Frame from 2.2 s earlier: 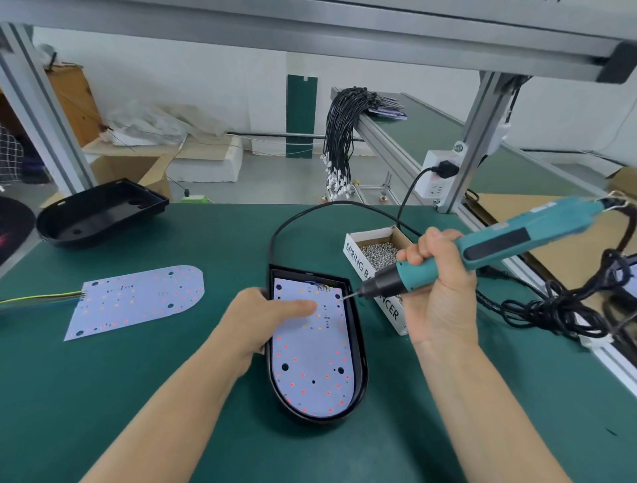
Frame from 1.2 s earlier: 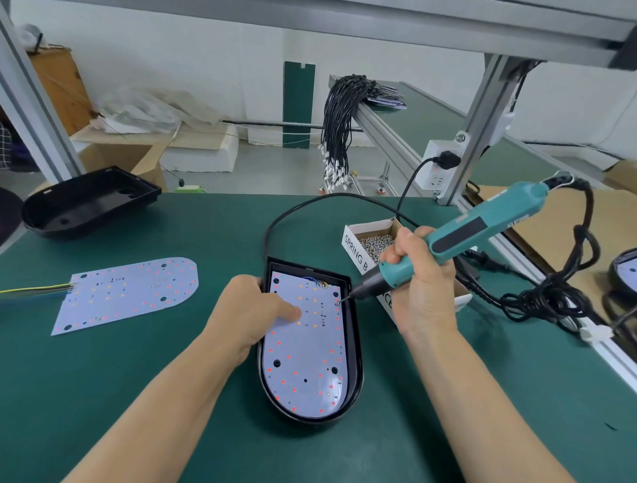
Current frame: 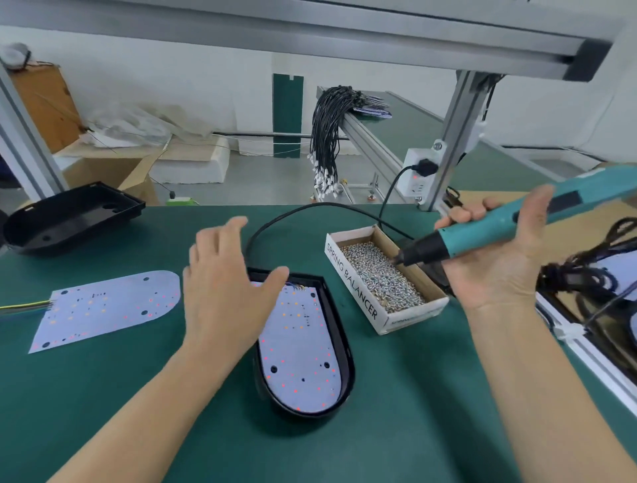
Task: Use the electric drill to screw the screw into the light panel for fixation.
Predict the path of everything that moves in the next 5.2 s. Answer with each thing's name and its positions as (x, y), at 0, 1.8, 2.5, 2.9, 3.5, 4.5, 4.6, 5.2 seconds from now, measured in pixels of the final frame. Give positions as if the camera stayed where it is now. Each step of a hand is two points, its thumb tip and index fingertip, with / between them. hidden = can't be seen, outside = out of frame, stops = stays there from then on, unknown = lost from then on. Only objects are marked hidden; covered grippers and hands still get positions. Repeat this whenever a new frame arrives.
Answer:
teal electric screwdriver: (518, 219) (500, 219) (491, 223) (477, 243) (475, 234) (467, 239) (463, 244) (469, 249)
small silver screw: hidden (332, 271) (327, 272) (323, 266) (314, 262) (316, 269) (316, 270) (323, 272)
left hand: (282, 266)/(246, 224) (333, 279)/(336, 273) (325, 281)/(332, 274) (316, 271)/(321, 265) (312, 271)/(314, 264) (305, 275)/(312, 267) (306, 277)/(312, 266) (315, 277)/(320, 268)
right hand: (552, 189)/(492, 207) (540, 189)/(473, 202) (446, 192)/(452, 211) (438, 202)/(443, 224) (440, 191)/(447, 218) (421, 204)/(436, 224) (422, 207)/(434, 226) (431, 212)/(441, 235)

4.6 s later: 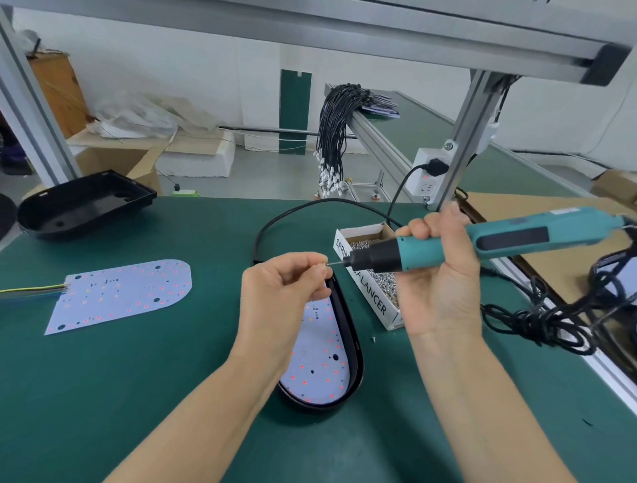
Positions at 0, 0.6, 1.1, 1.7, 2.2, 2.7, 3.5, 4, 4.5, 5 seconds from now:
teal electric screwdriver: (481, 241) (487, 246) (485, 246) (492, 255) (462, 309) (444, 310) (439, 278) (517, 243) (570, 262) (551, 254)
black housing with fitted light panel: (318, 341) (318, 341) (318, 341) (318, 341) (306, 337) (306, 336) (307, 334) (314, 336) stops
small silver screw: (327, 264) (334, 266) (330, 262) (334, 277) (324, 356) (316, 369) stops
left hand: (320, 269)/(328, 259) (329, 270)/(336, 261) (333, 268)/(335, 256) (288, 273)/(264, 226) (302, 324)/(268, 293) (287, 326)/(279, 303) (288, 328)/(280, 306) (287, 293)/(270, 247) (365, 317)/(373, 320) (367, 299)/(368, 293)
right hand: (441, 203)/(452, 222) (449, 209)/(459, 231) (449, 207)/(457, 224) (458, 215)/(464, 235) (417, 282)/(436, 301) (400, 289)/(419, 304) (382, 314)/(390, 295) (557, 212)/(495, 224) (596, 228)/(543, 247) (604, 226)/(522, 234)

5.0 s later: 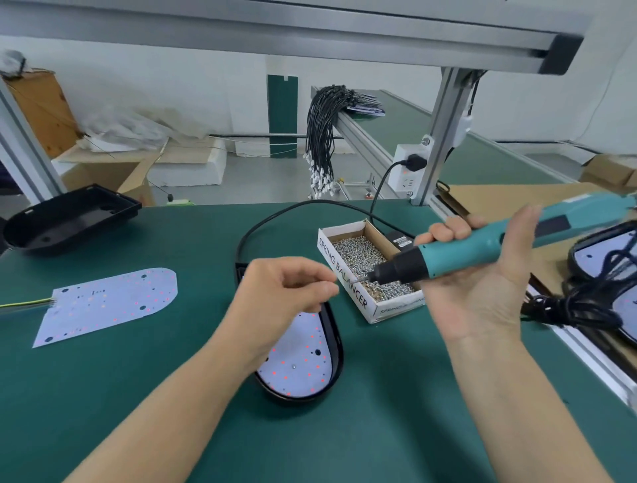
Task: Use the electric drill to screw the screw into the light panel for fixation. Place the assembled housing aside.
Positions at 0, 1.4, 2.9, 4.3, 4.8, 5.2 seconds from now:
teal electric screwdriver: (503, 239) (405, 228) (341, 226) (350, 201) (313, 303) (319, 314)
black housing with fitted light panel: (297, 339) (297, 339) (291, 332) (265, 329) (171, 296) (147, 286)
small silver screw: hidden (272, 282) (240, 288) hidden hidden hidden
left hand: (340, 294)/(340, 287) (271, 291)/(277, 281) (262, 321)/(256, 314) (239, 317)/(244, 297) (147, 268)/(161, 257) (125, 250)/(153, 237)
right hand: (542, 209)/(480, 222) (381, 197)/(386, 218) (308, 209)/(324, 232) (359, 162)/(340, 195) (295, 286)/(319, 285) (304, 211)/(305, 180)

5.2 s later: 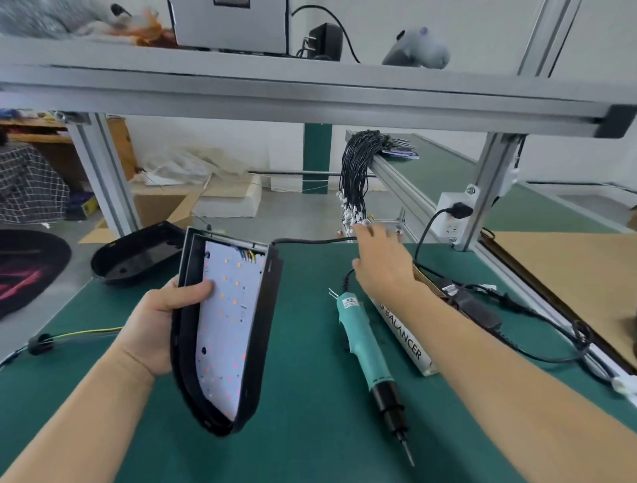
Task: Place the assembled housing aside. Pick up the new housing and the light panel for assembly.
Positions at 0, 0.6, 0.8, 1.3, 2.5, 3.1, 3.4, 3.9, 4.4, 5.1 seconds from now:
black housing with fitted light panel: (228, 327) (221, 277) (243, 263) (439, 252) outside outside outside hidden hidden hidden
empty black housing: (137, 254) (137, 254) (137, 254) (137, 254) (137, 254) (137, 254) (137, 254) (137, 254) (137, 254) (178, 261)
left hand: (210, 291)/(234, 281) (208, 258)/(228, 254) (221, 250)/(223, 241) (402, 238)/(404, 226) outside outside (598, 382)/(604, 330) (358, 333)/(359, 286) (160, 271)/(138, 231) (170, 294)/(169, 283)
right hand: (356, 256)/(357, 227) (441, 223)/(460, 234) (467, 200)/(483, 214) (477, 206)/(454, 208) outside outside (607, 332)/(624, 303) (349, 294)/(355, 269) (281, 314)/(291, 281) (233, 298)/(252, 272)

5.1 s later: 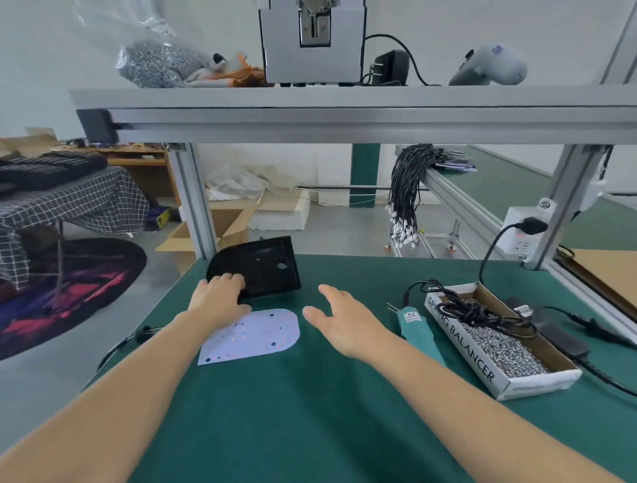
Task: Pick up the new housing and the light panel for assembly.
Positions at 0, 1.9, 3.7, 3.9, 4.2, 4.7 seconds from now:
empty black housing: (255, 268) (370, 372) stops
white light panel with cable: (251, 336) (480, 430) (483, 387) stops
left hand: (242, 298)/(240, 288) (417, 286)/(385, 297) unknown
right hand: (303, 304)/(318, 281) (425, 279)/(402, 274) (418, 373)/(400, 343) (407, 380)/(390, 347) (402, 378)/(383, 349) (382, 301)/(378, 307)

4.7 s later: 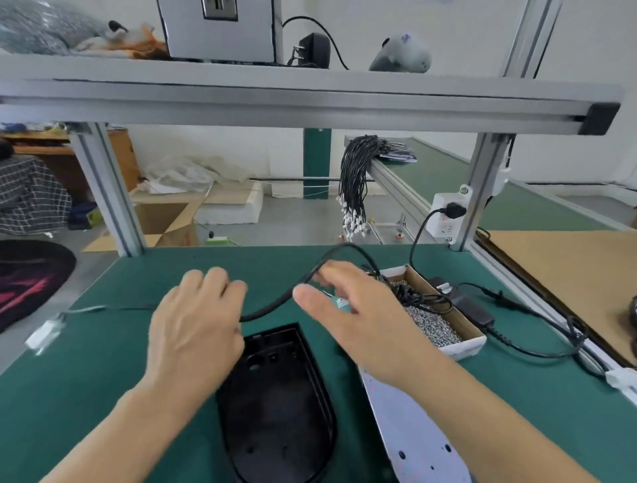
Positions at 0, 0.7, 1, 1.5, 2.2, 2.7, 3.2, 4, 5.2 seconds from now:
empty black housing: (277, 403) (277, 403) (276, 409) (270, 379) (246, 343) (261, 337) (253, 314) (202, 327) (241, 364)
white light panel with cable: (413, 433) (398, 412) (404, 414) (405, 415) (397, 436) hidden hidden (387, 381) (360, 384)
left hand: (205, 331)/(221, 307) (238, 340)/(226, 305) (246, 373)/(239, 372) (251, 343)/(252, 328) (239, 291)/(238, 275) (242, 284)/(248, 275) (235, 271)/(240, 264) (175, 285)/(178, 285) (241, 353)/(245, 283)
right hand: (291, 286)/(293, 293) (273, 256)/(281, 274) (287, 309)/(292, 321) (286, 305)/(296, 314) (246, 275)/(252, 283) (238, 276)/(257, 274) (246, 286)/(238, 261) (311, 252)/(289, 227) (242, 293)/(240, 297)

